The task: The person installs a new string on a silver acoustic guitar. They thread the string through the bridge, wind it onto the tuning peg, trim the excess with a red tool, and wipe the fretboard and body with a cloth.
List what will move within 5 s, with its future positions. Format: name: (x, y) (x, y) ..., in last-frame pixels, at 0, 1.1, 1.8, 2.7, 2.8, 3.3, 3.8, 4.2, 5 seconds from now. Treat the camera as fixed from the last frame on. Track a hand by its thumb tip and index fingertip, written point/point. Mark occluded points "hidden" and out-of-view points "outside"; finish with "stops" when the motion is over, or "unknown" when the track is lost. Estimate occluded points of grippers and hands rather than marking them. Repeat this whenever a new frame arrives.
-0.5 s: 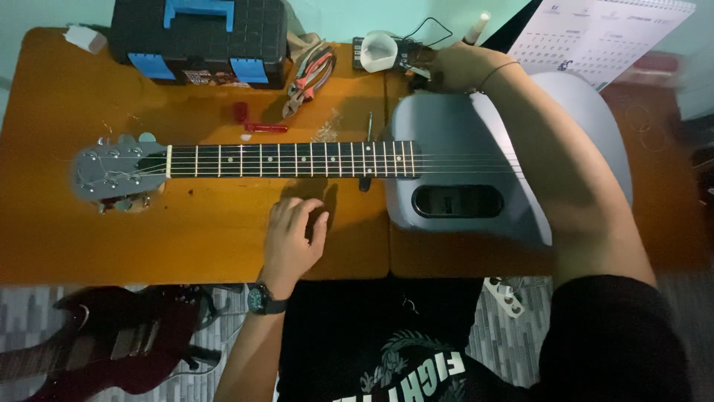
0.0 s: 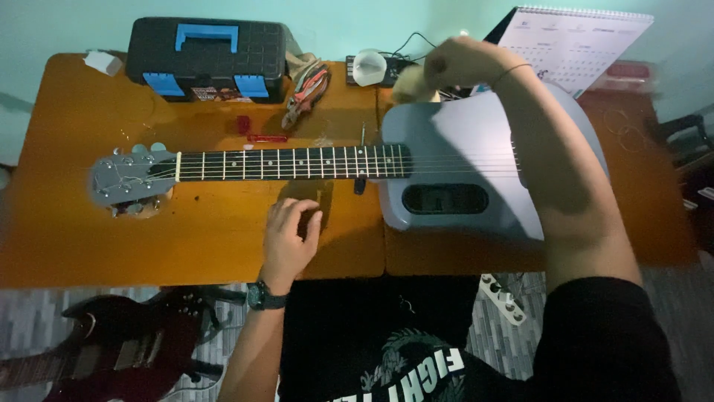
pale yellow cloth: (413, 84) (414, 239) (300, 180) (205, 164) (192, 166) (236, 163) (213, 165) (226, 162) (311, 161)
silver acoustic guitar: (432, 161) (432, 161) (432, 161) (407, 162) (406, 162) (409, 166) (417, 163) (421, 161) (424, 162)
left hand: (319, 215)/(316, 207) (400, 228)/(408, 190) (275, 207)/(283, 192) (157, 193)/(181, 201) (160, 192)/(185, 206) (149, 195)/(184, 201) (160, 190)/(185, 196) (163, 191)/(188, 177) (164, 192)/(167, 169)
right hand: (432, 85)/(434, 89) (423, 212)/(407, 193) (320, 204)/(319, 187) (208, 183)/(203, 150) (199, 181)/(191, 149) (246, 178)/(239, 148) (238, 184)/(218, 151) (253, 178)/(229, 145) (329, 178)/(304, 146)

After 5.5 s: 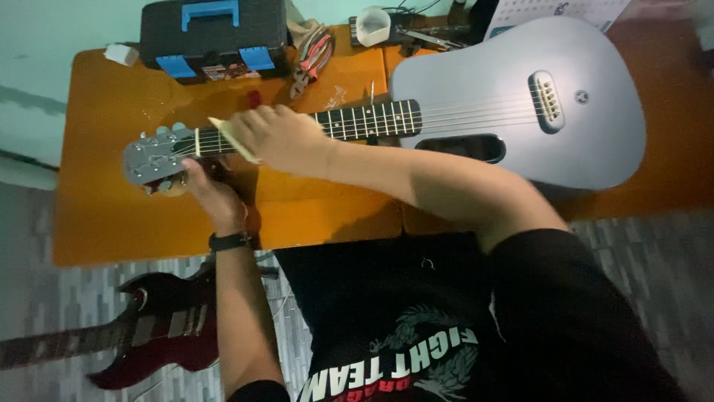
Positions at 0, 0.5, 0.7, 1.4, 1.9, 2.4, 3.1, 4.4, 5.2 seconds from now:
pale yellow cloth: (236, 140) (421, 115) (484, 107) (586, 70) (404, 62) (509, 35) (510, 150) (402, 52) (402, 52)
silver acoustic guitar: (437, 115) (449, 115) (442, 116) (441, 121) (442, 119) (440, 120) (443, 116) (408, 114) (444, 111)
left hand: (187, 147)/(205, 137) (190, 165)/(184, 152) (189, 168)/(180, 164) (201, 166)/(173, 168) (189, 166)/(178, 178) (191, 170)/(176, 168) (196, 170)/(179, 165) (216, 165)/(218, 144) (258, 109)/(278, 115)
right hand: (274, 154)/(249, 130) (424, 136)/(416, 91) (481, 125)/(486, 79) (602, 58)/(600, 65) (407, 62)/(418, 27) (509, 56)/(518, 21) (495, 156)/(525, 123) (394, 102)/(374, 78) (447, 188)/(460, 163)

